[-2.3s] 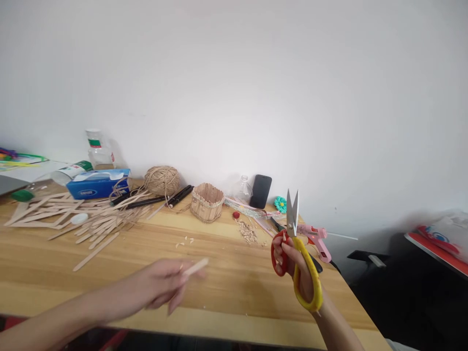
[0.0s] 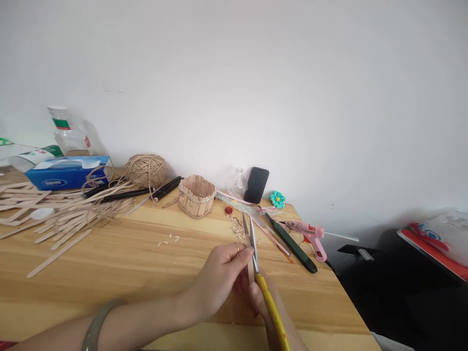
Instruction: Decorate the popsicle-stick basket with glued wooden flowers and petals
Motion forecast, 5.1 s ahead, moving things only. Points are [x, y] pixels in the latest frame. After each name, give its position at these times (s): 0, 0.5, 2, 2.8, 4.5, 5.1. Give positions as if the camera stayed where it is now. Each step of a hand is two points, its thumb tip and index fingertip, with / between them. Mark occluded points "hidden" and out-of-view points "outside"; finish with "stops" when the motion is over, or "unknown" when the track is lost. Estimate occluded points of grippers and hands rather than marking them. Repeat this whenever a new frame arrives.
scissors with red and yellow handles: [260, 278] [259, 278] [266, 283] [265, 286] [253, 272] [244, 271]
wooden popsicle stick: [251, 269] [252, 268] [240, 245] hidden hidden [221, 261]
left hand: [256, 247]/[248, 275] [255, 248]/[249, 276] [244, 242]/[242, 263] [242, 245]/[246, 262] [230, 246]/[232, 262] [215, 255]/[221, 260]
right hand: [244, 284]/[236, 285] [247, 281]/[242, 290] [252, 289]/[257, 297] [246, 288]/[262, 300] [237, 275]/[254, 296] [243, 287]/[250, 290]

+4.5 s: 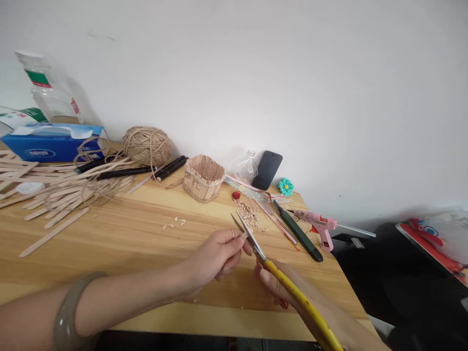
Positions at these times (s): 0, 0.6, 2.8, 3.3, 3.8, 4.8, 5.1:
scissors with red and yellow handles: [272, 267] [256, 261] hidden hidden [310, 253] [305, 251] [304, 250]
wooden popsicle stick: hidden [229, 247] [229, 246] [231, 232] [233, 219] stops
left hand: [245, 237]/[248, 254] [224, 242]/[231, 249] [234, 239]/[233, 248] [239, 237]/[240, 249] [249, 196]/[247, 190] [230, 212]/[229, 204] [229, 209]/[228, 201]
right hand: [258, 272]/[270, 290] [254, 276]/[263, 281] unknown

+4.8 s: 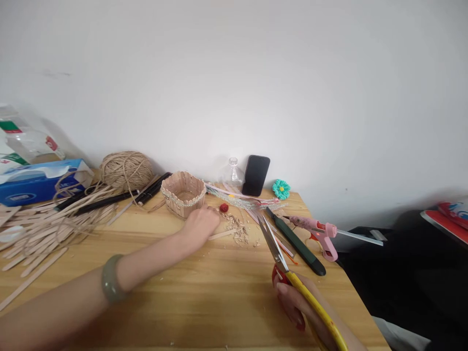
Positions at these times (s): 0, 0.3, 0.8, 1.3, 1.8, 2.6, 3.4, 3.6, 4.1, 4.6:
scissors with red and yellow handles: [289, 275] [287, 274] [284, 275] [282, 275] [274, 246] [237, 194] [226, 188] [226, 188] [220, 192] [222, 190]
small wooden petal piece: hidden hidden hidden hidden [232, 221] [211, 202] [199, 197] [200, 197] [196, 200] [195, 200]
left hand: [216, 228]/[216, 218] [215, 224]/[215, 215] [211, 215]/[215, 219] [211, 213]/[215, 220] [231, 217]/[229, 225] [209, 203]/[211, 205] [197, 199]/[196, 200] [199, 196]/[198, 198] [198, 195]/[198, 200] [195, 197]/[194, 200]

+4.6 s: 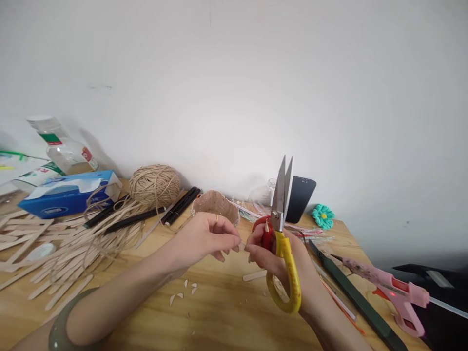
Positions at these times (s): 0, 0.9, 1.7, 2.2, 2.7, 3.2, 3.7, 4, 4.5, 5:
scissors with red and yellow handles: [279, 238] [283, 234] [255, 256] [255, 256] [256, 257] [253, 257] stops
small wooden petal piece: [242, 247] [244, 246] [226, 211] [225, 214] [225, 214] [224, 216] stops
left hand: [241, 242]/[240, 245] [245, 244]/[244, 249] [227, 211]/[224, 216] [226, 214]/[222, 220] [225, 215]/[222, 221] [224, 216]/[221, 220] stops
right hand: [246, 249]/[254, 246] [249, 240]/[260, 242] [236, 271]/[239, 264] [240, 271]/[240, 266] [244, 275]/[242, 269] [237, 274]/[249, 273] [234, 273]/[253, 273] [232, 273]/[254, 274] [228, 271]/[254, 276] [224, 273]/[257, 276]

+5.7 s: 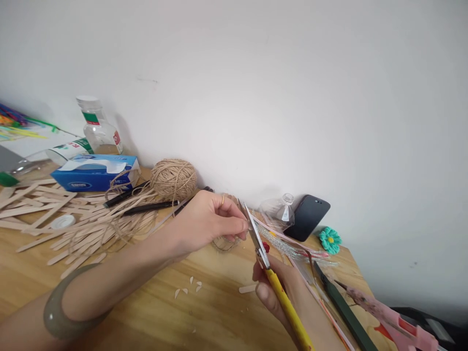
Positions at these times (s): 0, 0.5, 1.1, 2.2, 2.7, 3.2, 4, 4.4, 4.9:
scissors with red and yellow handles: [269, 272] [298, 345] [303, 343] [297, 339] stops
small wooden petal piece: [249, 226] [270, 278] [263, 322] [171, 287] hidden hidden hidden hidden hidden
left hand: [249, 228]/[247, 231] [273, 279]/[272, 286] [266, 321]/[261, 324] [168, 288]/[173, 290] [193, 274]/[196, 281] [191, 265]/[194, 272] [193, 266]/[195, 272] [197, 277]/[197, 284] [197, 280]/[193, 287]
right hand: [250, 285]/[263, 289] [270, 342]/outside outside/[305, 347] [223, 293]/[211, 289] [211, 298]/[206, 302] [211, 294]/[205, 301] [210, 288]/[207, 299] [206, 290]/[201, 294] [206, 290]/[200, 295]

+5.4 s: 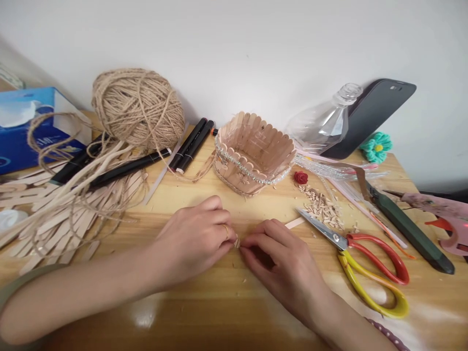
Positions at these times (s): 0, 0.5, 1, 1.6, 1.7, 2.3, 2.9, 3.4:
left hand: [235, 239]/[231, 244] [235, 238]/[230, 244] [236, 238]/[231, 244] [235, 235]/[236, 238] [232, 224]/[236, 227] [217, 229]/[221, 232] [220, 229]/[226, 235] [210, 258]/[217, 250]
right hand: [247, 244]/[240, 249] [247, 245]/[241, 251] [247, 245]/[240, 250] [250, 245]/[243, 248] [259, 240]/[251, 246] [285, 259]/[274, 262] [243, 228]/[237, 235] [263, 243]/[257, 250]

